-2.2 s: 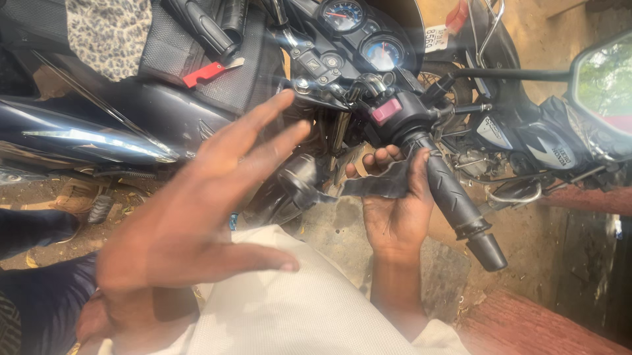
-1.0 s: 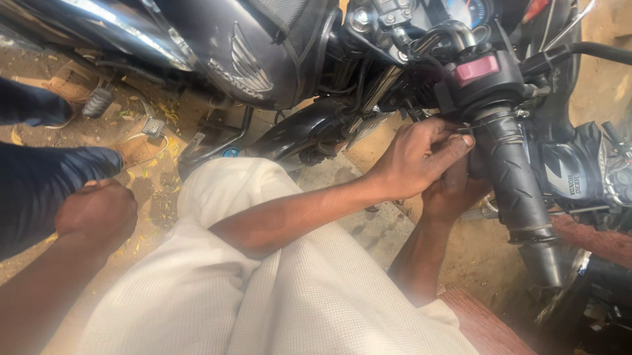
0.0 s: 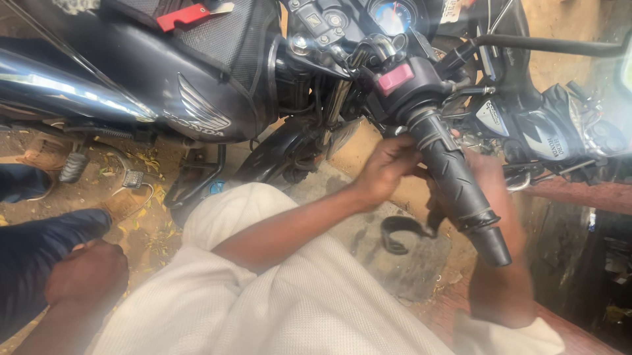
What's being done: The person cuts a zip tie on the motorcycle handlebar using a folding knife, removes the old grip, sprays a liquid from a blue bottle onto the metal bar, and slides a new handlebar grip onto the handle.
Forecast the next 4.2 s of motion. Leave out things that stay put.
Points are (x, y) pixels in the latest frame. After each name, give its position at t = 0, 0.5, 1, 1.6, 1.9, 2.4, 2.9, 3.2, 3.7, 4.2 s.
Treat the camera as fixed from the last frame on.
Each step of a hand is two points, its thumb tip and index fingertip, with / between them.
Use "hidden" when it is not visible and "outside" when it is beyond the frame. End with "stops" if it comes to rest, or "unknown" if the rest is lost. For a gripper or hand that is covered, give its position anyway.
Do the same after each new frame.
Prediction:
black rubber strip: (415, 227) (466, 206) (439, 154) (416, 140) (405, 132) (386, 121) (385, 186) (423, 176) (388, 194) (375, 193)
red folding knife: (193, 15) (193, 15) (193, 15) (193, 15) (193, 15) (193, 15) (193, 15) (193, 15) (246, 55) (260, 154)
left hand: (423, 147)/(440, 139) (437, 131)/(443, 120) (423, 173)/(457, 109) (451, 161)/(463, 116) (420, 150)/(427, 128) (398, 160)/(403, 136) (406, 190)/(409, 162) (405, 198)/(408, 165) (370, 173)/(382, 174) (380, 182)/(374, 162)
right hand: (441, 161)/(431, 161) (467, 174)/(446, 145) (483, 143)/(470, 117) (459, 135)/(477, 106) (405, 149)/(439, 125) (380, 140)/(408, 122) (324, 118)/(319, 106) (202, 55)/(229, 65) (208, 56)/(208, 67) (241, 190)/(265, 197)

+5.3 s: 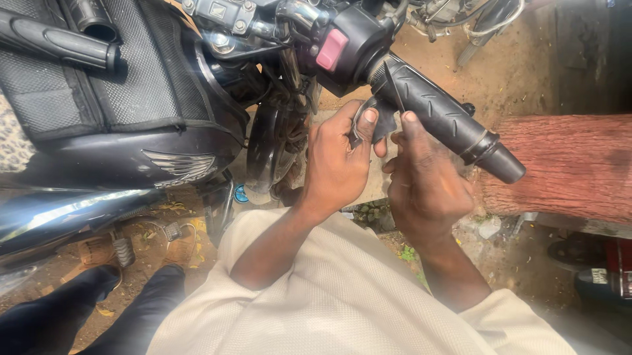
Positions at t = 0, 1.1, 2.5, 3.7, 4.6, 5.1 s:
black rubber strip: (378, 118) (377, 130) (356, 113) (355, 106) (358, 118) (329, 98)
red folding knife: (404, 116) (410, 134) (416, 86) (411, 92) (418, 67) (420, 66)
left hand: (376, 109)/(381, 128) (380, 117)/(379, 131) (368, 98)/(369, 94) (367, 94)/(366, 86) (298, 147)/(286, 155) (275, 166)/(269, 166)
right hand: (414, 146)/(411, 115) (418, 144)/(400, 117) (406, 114)/(385, 85) (395, 131)/(385, 125) (369, 108)/(344, 111) (356, 109)/(338, 120)

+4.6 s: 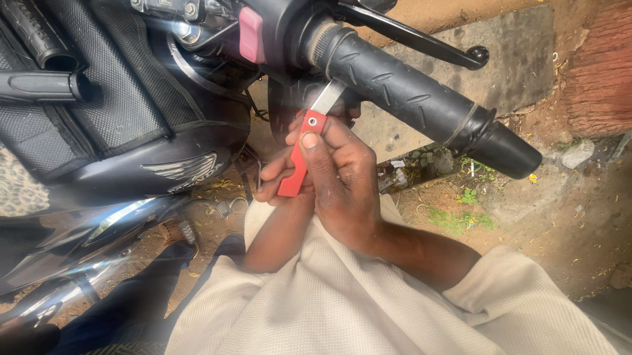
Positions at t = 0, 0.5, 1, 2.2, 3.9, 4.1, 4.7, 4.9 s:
black rubber strip: (344, 101) (301, 88) (307, 85) hidden (425, 127) (404, 115) stops
red folding knife: (311, 128) (302, 129) (305, 121) (465, 170) (490, 156) (467, 142) (414, 111) (370, 118)
left hand: (284, 142)/(270, 157) (260, 170)/(248, 178) (276, 157)/(270, 168) (347, 125)/(341, 111) (422, 149)/(420, 121) (392, 132)/(382, 112) (487, 114)/(458, 106) (444, 169)/(419, 165)
right hand: (308, 136)/(287, 137) (292, 141)/(279, 151) (302, 129)/(286, 139) (438, 161)/(424, 163) (458, 138)/(456, 147) (450, 142)/(446, 148) (392, 97)/(385, 99) (355, 116)/(348, 114)

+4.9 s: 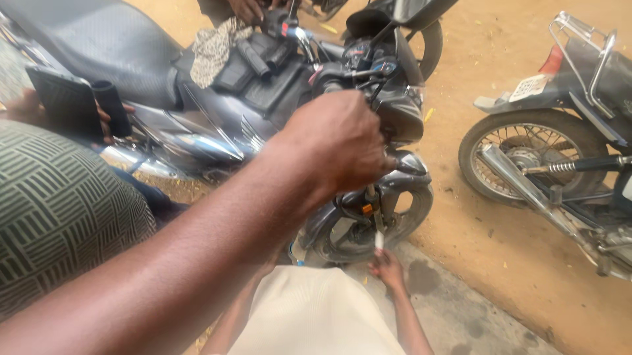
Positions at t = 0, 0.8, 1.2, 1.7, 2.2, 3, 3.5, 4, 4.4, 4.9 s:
red folding knife: (378, 252) (331, 224) (298, 177) (250, 109) (239, 80) (232, 87) stops
left hand: (343, 161)/(339, 157) (356, 129)/(373, 126) (365, 136)/(354, 144) (355, 152)/(350, 161) (348, 175)/(349, 175) (344, 178)/(349, 181) (345, 175)/(345, 178) (347, 173)/(350, 173) (367, 175)/(372, 152) (321, 185)/(323, 158)
right hand: (373, 246)/(371, 244) (329, 214)/(325, 209) (315, 210)/(317, 209) (347, 237)/(346, 233) (375, 272)/(375, 270) (368, 281)/(370, 276) (360, 274)/(364, 262) (293, 215)/(305, 183) (305, 212)/(316, 189) (324, 189)/(334, 167)

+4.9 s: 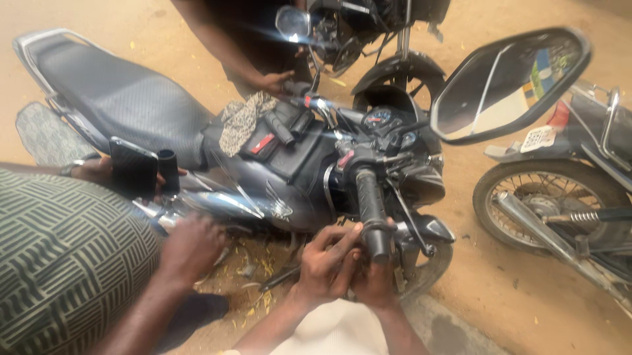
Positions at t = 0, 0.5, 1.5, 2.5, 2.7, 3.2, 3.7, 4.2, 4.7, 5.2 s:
black textured handlebar grip: (278, 128) (278, 128) (278, 128) (278, 128) (278, 128) (287, 137) (280, 123) (307, 340) (281, 346) (246, 324)
blue oil can with thin spout: (315, 306) (315, 306) (315, 306) (315, 306) (315, 306) (315, 306) (315, 306) (315, 306) (315, 306) (327, 312)
left hand: (352, 253)/(356, 229) (326, 226)/(332, 207) (339, 243)/(354, 194) (364, 285)/(376, 232) (378, 308)/(405, 285) (284, 133)/(291, 129) (279, 128)/(285, 124) outside/(302, 324) (287, 351)/(279, 341) (249, 326)/(239, 324)
right hand: (352, 252)/(363, 230) (349, 247)/(358, 226) (333, 283)/(338, 268) (344, 301)/(355, 288) (337, 298)/(347, 284) (338, 293)/(349, 280) (341, 295)/(351, 282) outside/(314, 315) outside (313, 328)/(317, 327)

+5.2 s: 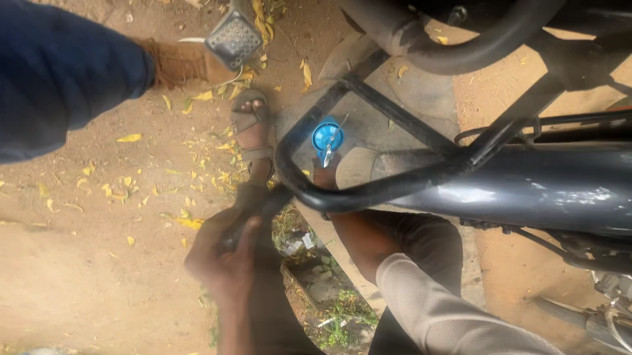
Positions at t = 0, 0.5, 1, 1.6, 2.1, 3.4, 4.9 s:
black textured handlebar grip: (255, 217) (278, 241) outside outside outside outside outside
blue oil can with thin spout: (327, 139) (311, 204) (404, 284) outside outside outside outside
left hand: (256, 218)/(235, 206) (256, 232)/(249, 204) outside outside outside outside outside
right hand: (304, 157)/(308, 155) (310, 209)/(316, 200) (401, 301)/(402, 279) outside outside outside outside

